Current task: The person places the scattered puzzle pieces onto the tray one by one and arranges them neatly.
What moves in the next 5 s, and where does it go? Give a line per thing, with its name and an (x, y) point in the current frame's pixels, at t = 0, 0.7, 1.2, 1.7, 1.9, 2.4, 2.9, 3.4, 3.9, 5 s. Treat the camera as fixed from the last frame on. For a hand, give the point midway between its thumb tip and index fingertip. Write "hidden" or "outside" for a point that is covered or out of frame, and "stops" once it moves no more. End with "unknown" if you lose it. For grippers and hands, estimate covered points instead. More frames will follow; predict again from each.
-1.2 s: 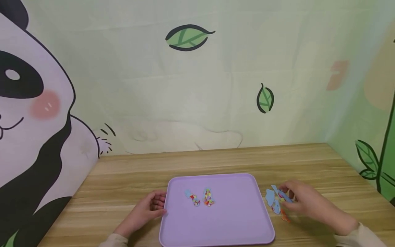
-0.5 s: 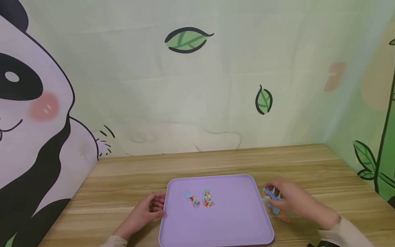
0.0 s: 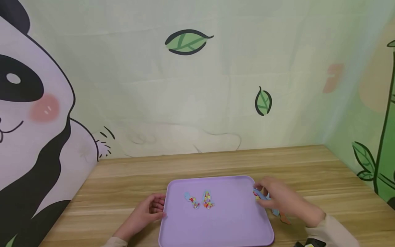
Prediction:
blue puzzle piece with yellow and red pattern: (259, 196) (247, 196) (238, 197) (231, 198) (229, 198) (225, 199) (222, 199) stops
right hand: (248, 190) (238, 190) (230, 190) (223, 192) (221, 192) (218, 193) (216, 193) (215, 194) (215, 193) (223, 183)

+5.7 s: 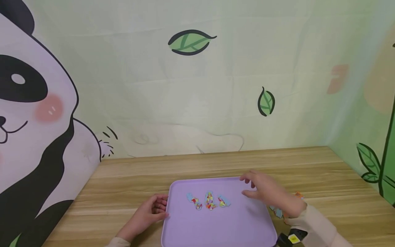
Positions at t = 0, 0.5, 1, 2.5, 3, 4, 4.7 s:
right hand: (236, 182) (244, 181) (257, 181) (280, 189) (283, 191) stops

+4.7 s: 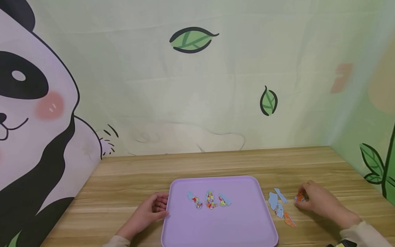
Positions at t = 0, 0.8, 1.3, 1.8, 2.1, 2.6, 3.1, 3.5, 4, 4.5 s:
orange puzzle piece with blue edge: (299, 197) (295, 192) (283, 186) (268, 188) (259, 189) (250, 190) (243, 192) (239, 196) stops
right hand: (286, 193) (283, 190) (271, 185) (257, 185) (250, 185) (242, 185) (236, 188) (233, 190) (232, 191) (231, 193)

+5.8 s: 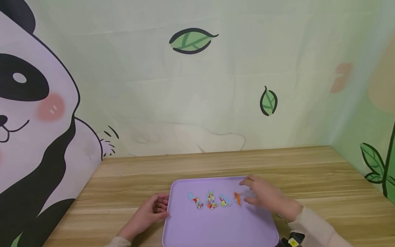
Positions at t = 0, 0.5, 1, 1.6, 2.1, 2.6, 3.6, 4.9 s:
right hand: (237, 186) (243, 183) (249, 183) (256, 186) (262, 191) (268, 197) (276, 208) (278, 213)

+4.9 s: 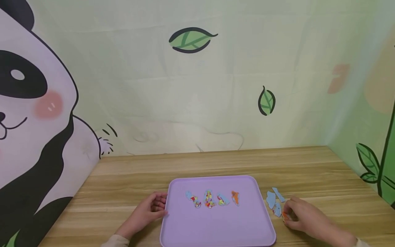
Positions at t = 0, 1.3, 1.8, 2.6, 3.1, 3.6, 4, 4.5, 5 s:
long orange puzzle piece: (286, 217) (283, 206) (274, 200) (255, 198) (247, 198) (245, 199) stops
right hand: (275, 212) (272, 202) (264, 196) (247, 193) (241, 194) (239, 195) (239, 195) (239, 194) (245, 186)

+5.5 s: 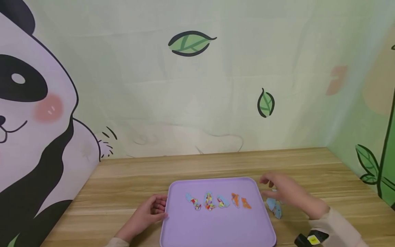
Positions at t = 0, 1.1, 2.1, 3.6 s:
right hand: (253, 184) (266, 188) (268, 191) (270, 191)

